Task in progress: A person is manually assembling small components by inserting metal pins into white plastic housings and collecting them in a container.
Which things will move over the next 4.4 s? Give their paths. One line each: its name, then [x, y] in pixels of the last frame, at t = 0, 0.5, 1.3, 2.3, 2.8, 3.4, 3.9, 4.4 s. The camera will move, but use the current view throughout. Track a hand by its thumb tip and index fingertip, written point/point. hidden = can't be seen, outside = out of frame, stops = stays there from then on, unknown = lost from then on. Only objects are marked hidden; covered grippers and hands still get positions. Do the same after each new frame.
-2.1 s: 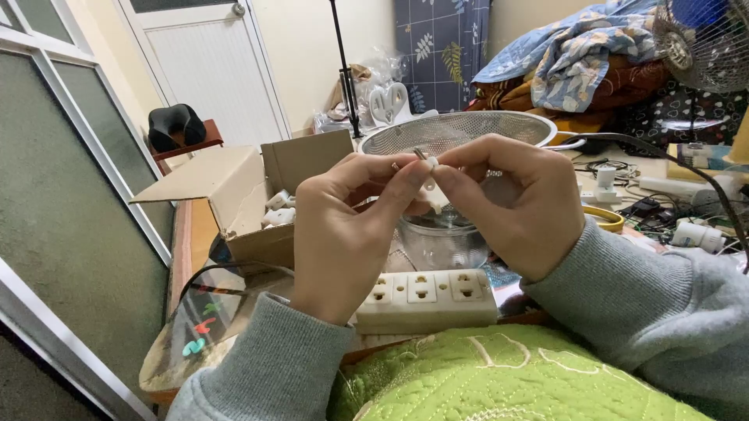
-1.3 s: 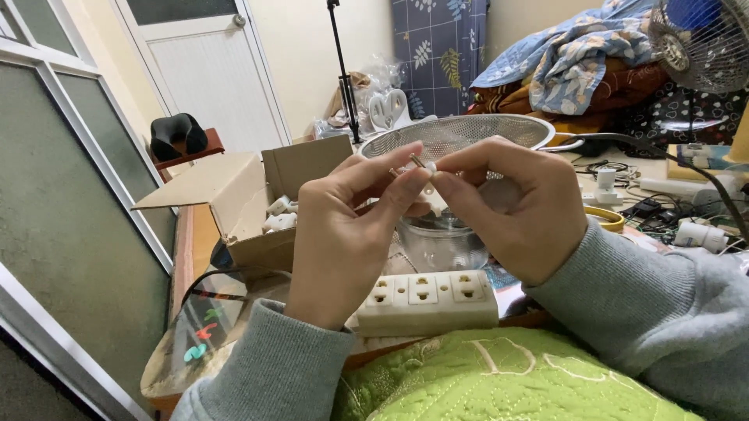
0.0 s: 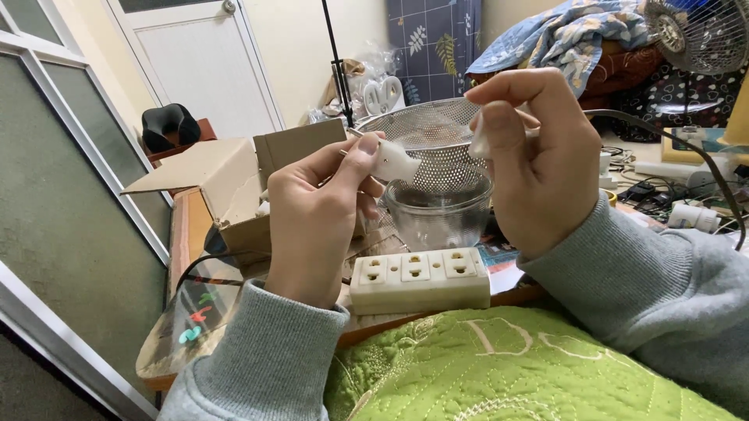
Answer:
white plug housing with two metal pins: [392, 161] [396, 170] [393, 169] [390, 160] [391, 152] [401, 145] [387, 145] [368, 147]
white plastic plug cover: [477, 136] [428, 150] [412, 169] [399, 161] [397, 153] [405, 145] [387, 145] [368, 147]
left hand: [372, 141]/[390, 141] [382, 152]/[400, 146] [383, 150]/[397, 152] [371, 147]/[398, 140] [369, 134]/[399, 134] [394, 144]/[392, 125] [393, 159]/[383, 126] [370, 145]/[364, 125]
right hand: [494, 100]/[480, 99] [427, 163]/[384, 154] [400, 182]/[399, 161] [401, 180]/[398, 162] [412, 171]/[394, 156] [412, 172]/[424, 135] [414, 170]/[415, 140] [439, 143]/[414, 166]

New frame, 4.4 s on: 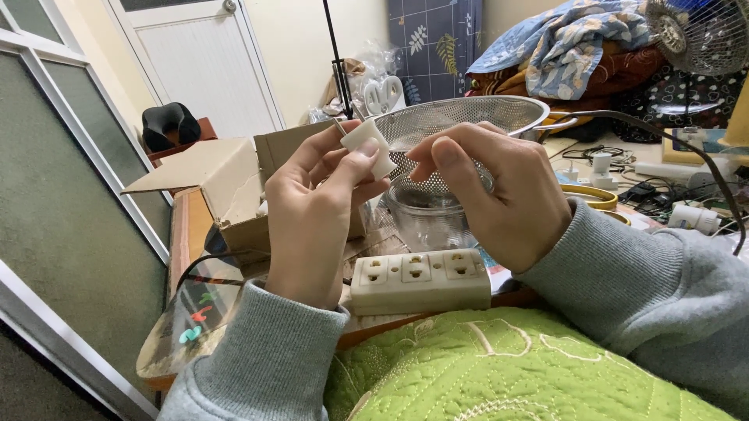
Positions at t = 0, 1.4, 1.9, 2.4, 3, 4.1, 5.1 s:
white plug housing with two metal pins: [369, 147] [371, 154] [370, 155] [366, 154] [355, 155] stops
white plastic plug cover: [369, 147] [371, 154] [370, 155] [366, 154] [355, 155] stops
left hand: [371, 146]/[365, 126] [374, 148]/[367, 127] [372, 148]/[366, 134] [369, 148]/[364, 130] [355, 150]/[354, 132] stops

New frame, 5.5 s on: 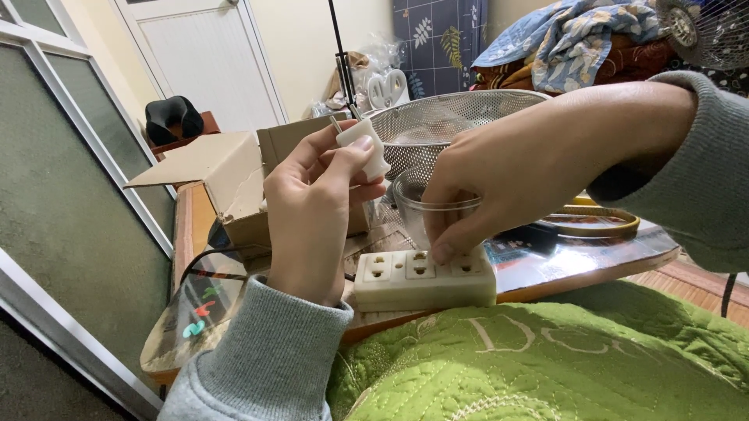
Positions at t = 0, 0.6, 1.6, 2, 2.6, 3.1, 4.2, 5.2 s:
right hand: [434, 263]/[458, 261] [423, 249]/[459, 252] [425, 252]/[441, 262] [417, 245]/[456, 252] [406, 249]/[495, 223] [412, 256]/[488, 242] [417, 249]/[476, 238] [427, 224]/[448, 237]

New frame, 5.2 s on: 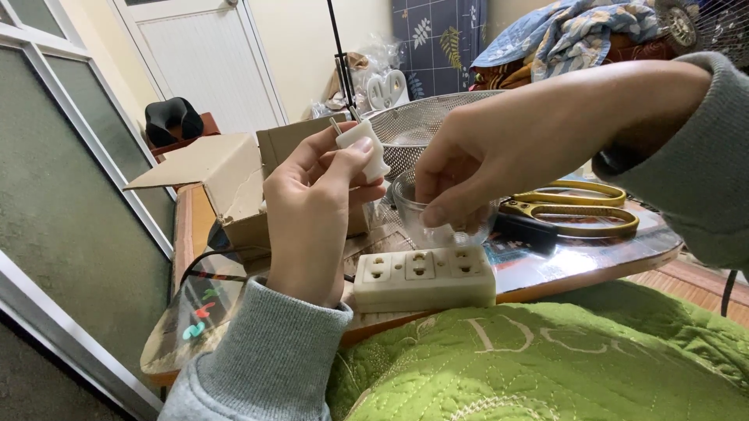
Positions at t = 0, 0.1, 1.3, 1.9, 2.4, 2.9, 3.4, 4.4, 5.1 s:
right hand: [426, 224]/[447, 237] [423, 225]/[443, 237] [440, 210]/[430, 205] [410, 209]/[448, 259] [428, 251]/[452, 251] [436, 237]/[462, 249] [448, 223]/[447, 226] [448, 210]/[441, 203] [447, 108]/[438, 101]

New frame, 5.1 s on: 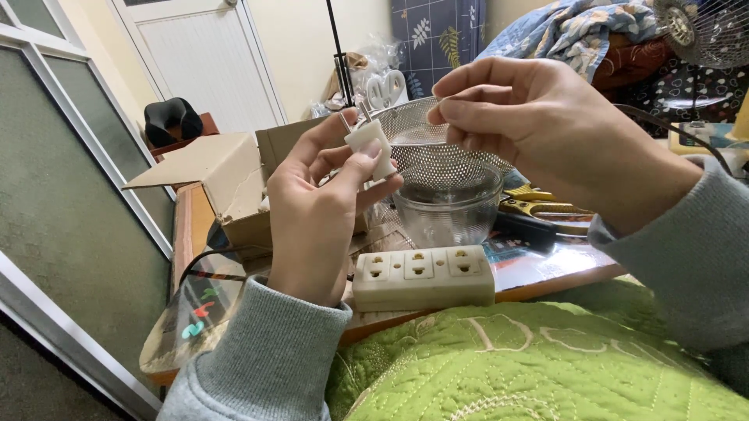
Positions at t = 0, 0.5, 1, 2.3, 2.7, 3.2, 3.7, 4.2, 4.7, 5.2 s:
white plug housing with two metal pins: [371, 149] [368, 149] [362, 148] [358, 142] [360, 142] [366, 144] [393, 148] [391, 148] [388, 152] [385, 154]
white plastic plug cover: [371, 149] [368, 149] [362, 148] [358, 142] [360, 142] [366, 144] [393, 148] [391, 148] [388, 152] [385, 154]
tiny metal fastener: hidden hidden hidden hidden hidden hidden [402, 140] [398, 138] [393, 131] [446, 104]
left hand: [372, 150]/[358, 112] [371, 144]/[350, 117] [365, 143]/[346, 118] [366, 143]/[341, 122] [366, 144]/[343, 121] [373, 146]/[353, 123] [405, 150]/[387, 115] [396, 149]/[385, 119] [391, 146]/[380, 123] [379, 147]/[374, 122]
right hand: [447, 108]/[438, 101] [471, 104]/[455, 91] [468, 125]/[458, 112] [460, 245]/[475, 222] [462, 236]/[494, 217] [443, 179]/[446, 184] [406, 144]/[401, 139] [401, 140]/[396, 141] [402, 140]/[394, 129] [450, 106]/[451, 99]

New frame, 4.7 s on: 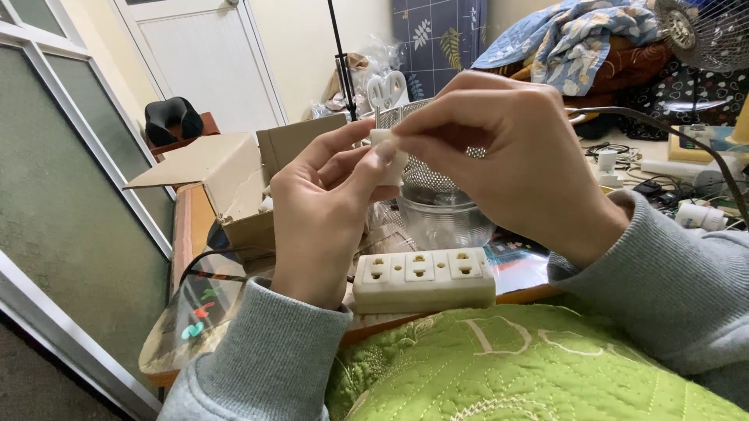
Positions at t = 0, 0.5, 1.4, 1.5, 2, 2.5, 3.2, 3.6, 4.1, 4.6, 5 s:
white plug housing with two metal pins: [387, 154] [385, 156] [390, 147] [387, 142] [392, 146] [392, 147] [395, 136] [396, 135] [390, 144] [388, 145] [393, 141]
white plastic plug cover: [387, 154] [385, 156] [390, 147] [387, 142] [392, 146] [392, 147] [395, 136] [396, 135] [390, 144] [388, 145] [393, 141]
tiny metal fastener: [392, 133] [446, 107] [423, 120] [414, 130] [396, 145] [391, 147] hidden hidden hidden hidden hidden
left hand: [390, 148]/[380, 125] [378, 149]/[374, 124] [390, 140]/[387, 112] [385, 137]/[385, 107] [386, 142]/[390, 113] [385, 138]/[388, 113] [394, 137]/[386, 104] [400, 140]/[389, 100] [389, 139]/[390, 105] [384, 140]/[387, 107] [396, 145]/[394, 106]
right hand: [401, 143]/[394, 131] [450, 109]/[451, 101] [434, 122]/[432, 112] [424, 130]/[421, 125] [415, 157]/[406, 142] [415, 154]/[400, 144] [420, 140]/[395, 130] [425, 137]/[407, 122] [422, 145]/[402, 126] [423, 150]/[401, 142] [427, 145]/[400, 130]

